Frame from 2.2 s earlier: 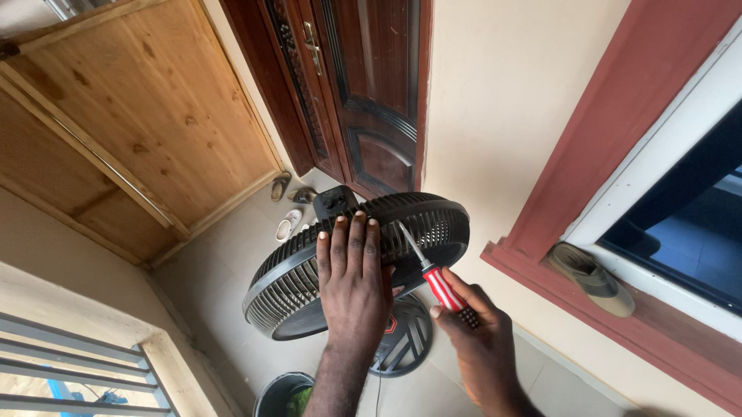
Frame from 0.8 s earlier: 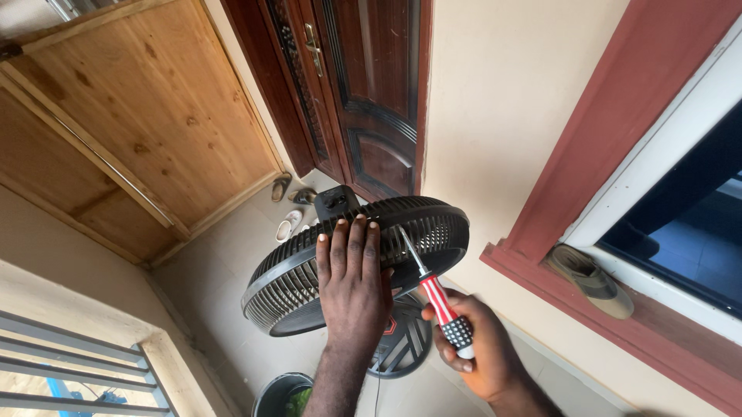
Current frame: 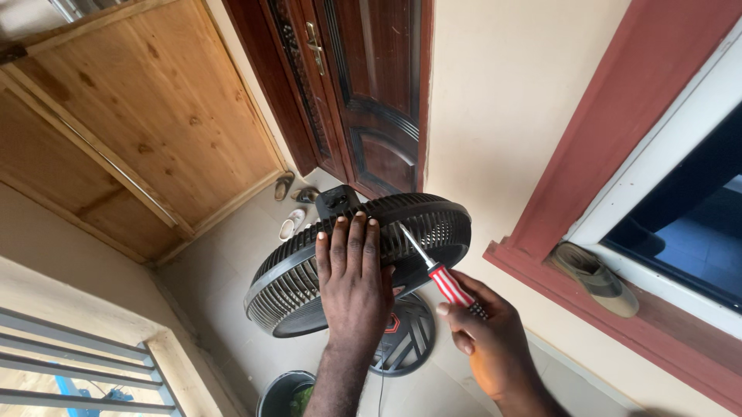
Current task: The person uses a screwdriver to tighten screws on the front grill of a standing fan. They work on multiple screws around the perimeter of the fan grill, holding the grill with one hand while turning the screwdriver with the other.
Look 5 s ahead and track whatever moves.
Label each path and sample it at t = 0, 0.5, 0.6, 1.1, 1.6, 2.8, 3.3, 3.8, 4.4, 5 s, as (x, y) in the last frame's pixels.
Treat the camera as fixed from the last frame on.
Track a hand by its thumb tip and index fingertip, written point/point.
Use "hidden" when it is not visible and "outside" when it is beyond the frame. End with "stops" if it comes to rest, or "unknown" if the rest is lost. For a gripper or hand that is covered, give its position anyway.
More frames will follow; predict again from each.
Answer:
left hand: (382, 266)/(367, 220) (384, 267)/(370, 220) (384, 266)/(368, 221) (382, 267)/(367, 222) (383, 267)/(369, 221) (382, 268)/(367, 224) (381, 269)/(366, 224) (380, 268)/(365, 222) (383, 237)/(390, 220) (393, 235)/(393, 229)
right hand: (448, 306)/(444, 280) (463, 303)/(444, 289) (472, 295)/(440, 292) (463, 297)/(433, 291) (471, 298)/(431, 305) (469, 299)/(429, 298) (469, 295)/(432, 296) (466, 292)/(444, 304) (453, 299)/(437, 284) (456, 296)/(439, 281)

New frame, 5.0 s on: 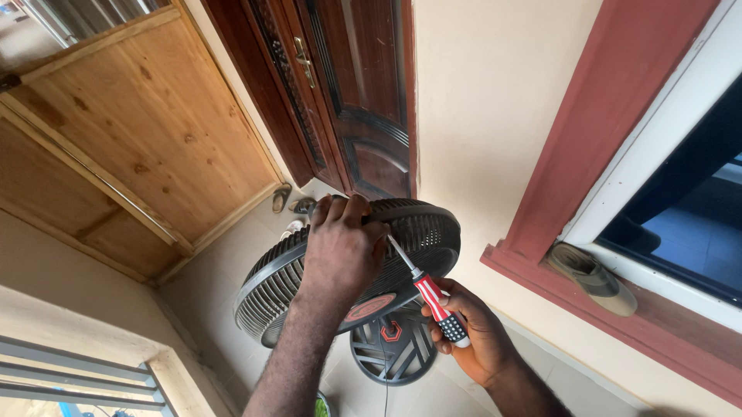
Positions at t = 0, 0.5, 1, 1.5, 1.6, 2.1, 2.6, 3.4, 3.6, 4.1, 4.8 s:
screwdriver with stars-and-stripes handle: (431, 295) (478, 316) outside outside outside outside outside outside outside outside outside
left hand: (381, 241)/(381, 235) (403, 285)/(409, 280) (465, 397)/(474, 400) outside outside outside outside outside outside outside outside
right hand: (446, 299)/(430, 284) (475, 332)/(463, 320) outside/(490, 411) outside outside outside outside outside outside outside outside

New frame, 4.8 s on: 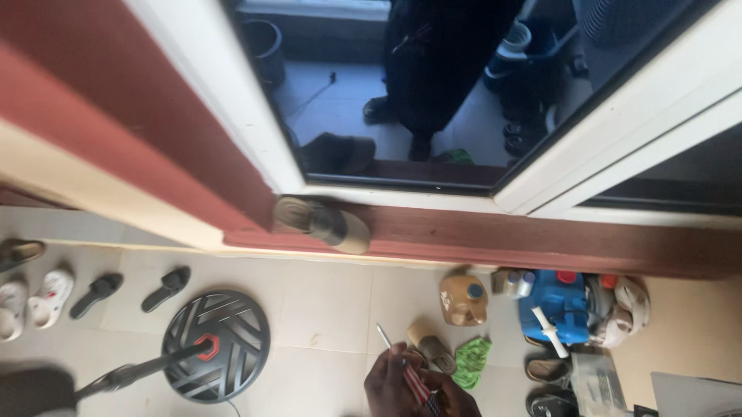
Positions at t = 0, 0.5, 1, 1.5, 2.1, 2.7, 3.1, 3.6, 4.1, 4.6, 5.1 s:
screwdriver with stars-and-stripes handle: (412, 376) outside outside outside outside outside outside outside outside outside outside
black standing fan: (191, 351) (191, 351) (191, 351) (92, 325) (124, 314) (111, 348) (79, 347) (70, 329) (55, 312) (41, 299) (55, 310)
left hand: (396, 349)/(405, 346) outside outside outside outside unknown
right hand: (419, 396)/(418, 370) outside outside outside (141, 414)/(153, 392) outside outside outside outside outside outside

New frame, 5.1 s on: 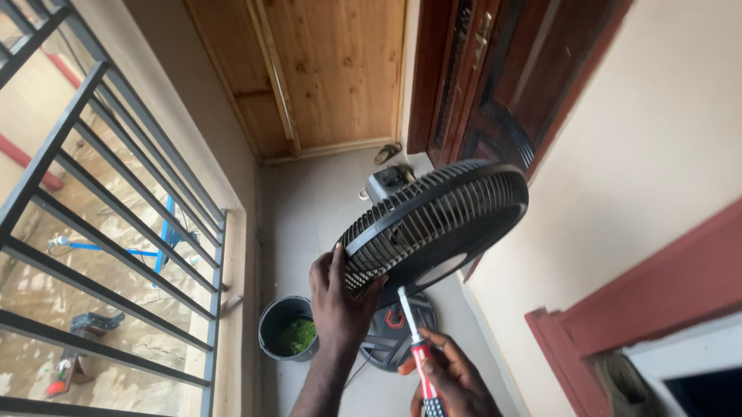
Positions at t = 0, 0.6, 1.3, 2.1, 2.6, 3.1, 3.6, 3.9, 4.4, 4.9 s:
screwdriver with stars-and-stripes handle: (422, 357) (402, 297) (404, 300) (402, 300) (403, 299) (404, 298) (404, 303) (401, 302) (407, 303) (408, 299)
right hand: (424, 356)/(420, 332) (404, 318)/(403, 285) (401, 317)/(404, 285) (399, 317)/(403, 287) (404, 316)/(404, 288) (407, 316)/(405, 289) (413, 312)/(406, 292) (403, 321)/(403, 285) (427, 310)/(408, 297) (411, 318)/(412, 300)

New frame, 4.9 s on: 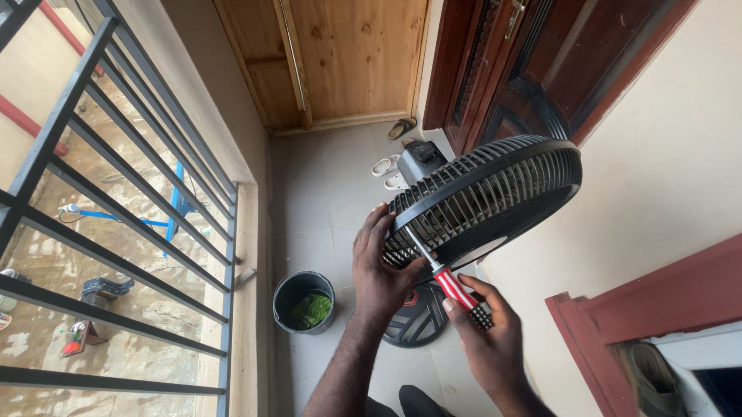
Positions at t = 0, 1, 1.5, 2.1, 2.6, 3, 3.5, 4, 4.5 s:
screwdriver with stars-and-stripes handle: (451, 285) (452, 288) (451, 285) (447, 285) (443, 289) stops
right hand: (455, 306)/(453, 286) (483, 295)/(445, 289) (466, 296)/(452, 300) (448, 313)/(456, 285) (450, 306)/(444, 296) (466, 299)/(434, 303) (468, 303)/(435, 308) (450, 319)/(441, 307) (459, 309)/(441, 296)

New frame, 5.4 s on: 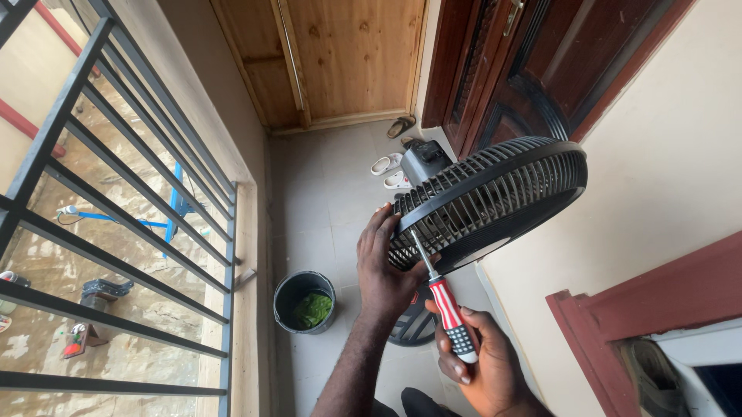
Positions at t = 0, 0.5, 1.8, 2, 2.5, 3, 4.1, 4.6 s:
right hand: (468, 307)/(429, 308) (476, 306)/(433, 304) (466, 311)/(452, 302) (479, 306)/(435, 303) (477, 303)/(437, 306) (476, 305)/(441, 305) (472, 300)/(446, 310) (472, 297)/(452, 309)

